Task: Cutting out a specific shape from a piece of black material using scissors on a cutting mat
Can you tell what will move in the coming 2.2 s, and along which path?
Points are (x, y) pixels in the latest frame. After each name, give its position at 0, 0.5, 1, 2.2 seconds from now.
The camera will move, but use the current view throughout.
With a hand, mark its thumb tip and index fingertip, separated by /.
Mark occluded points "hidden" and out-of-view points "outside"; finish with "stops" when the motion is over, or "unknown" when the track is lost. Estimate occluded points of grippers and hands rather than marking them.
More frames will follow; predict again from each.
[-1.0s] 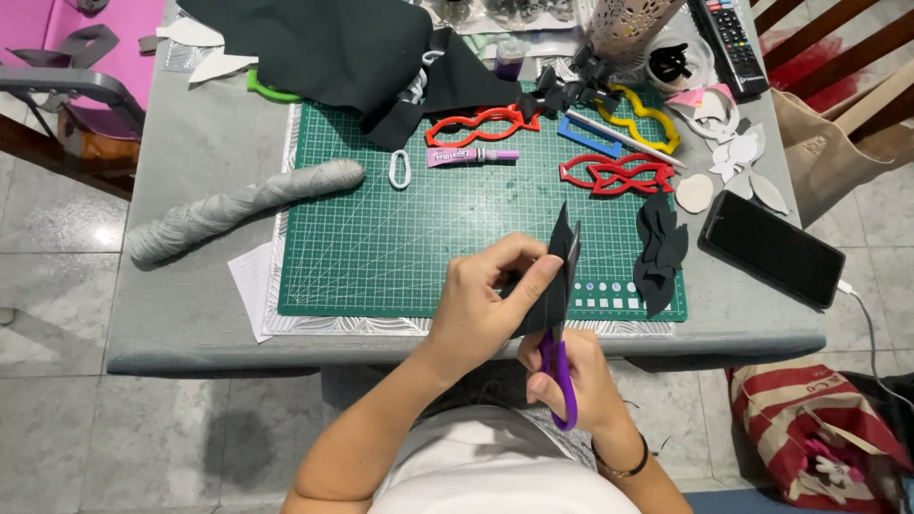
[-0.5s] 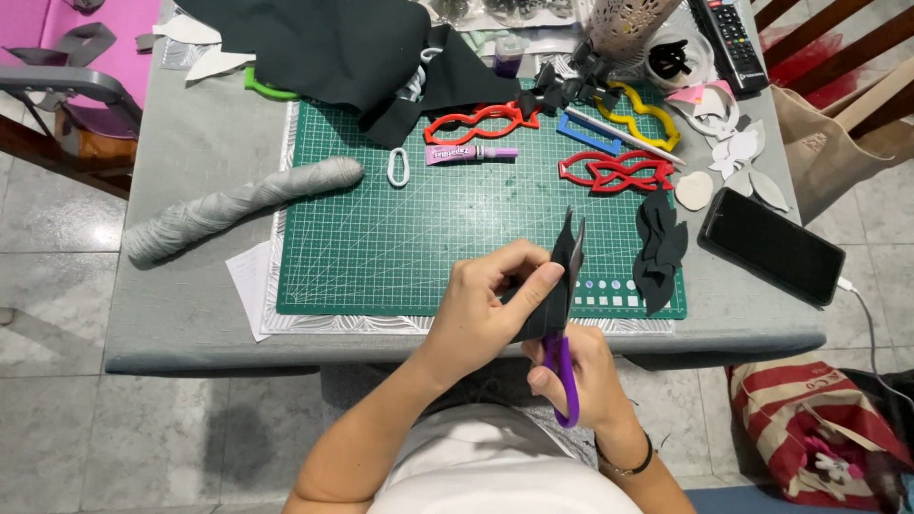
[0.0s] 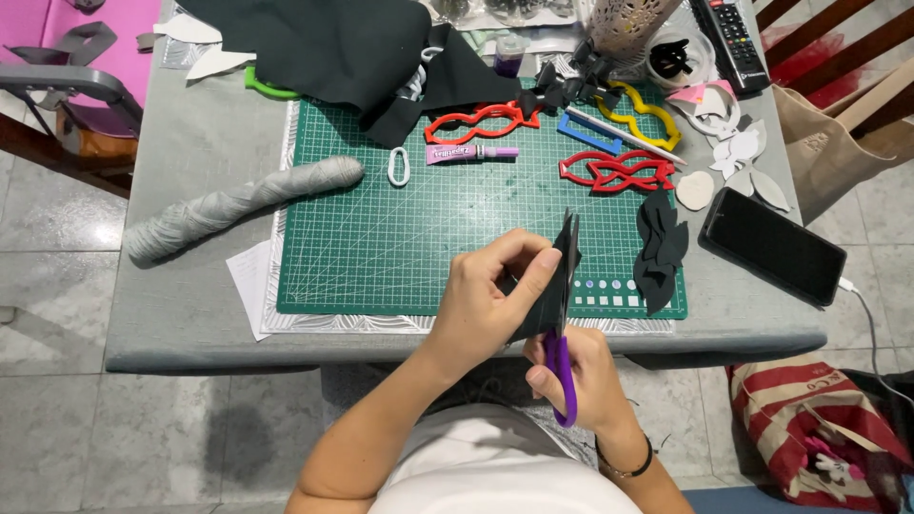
purple-handled scissors: (561, 328) (568, 324) (570, 318) (583, 318)
small piece of black material: (551, 286) (555, 293) (551, 290) (501, 280)
left hand: (555, 259)/(554, 272) (565, 269)/(563, 281) (570, 276)/(560, 278) (537, 277)/(546, 281)
right hand: (530, 370)/(542, 372) (537, 365)/(547, 364) (538, 355)/(545, 366) (559, 376)/(585, 364)

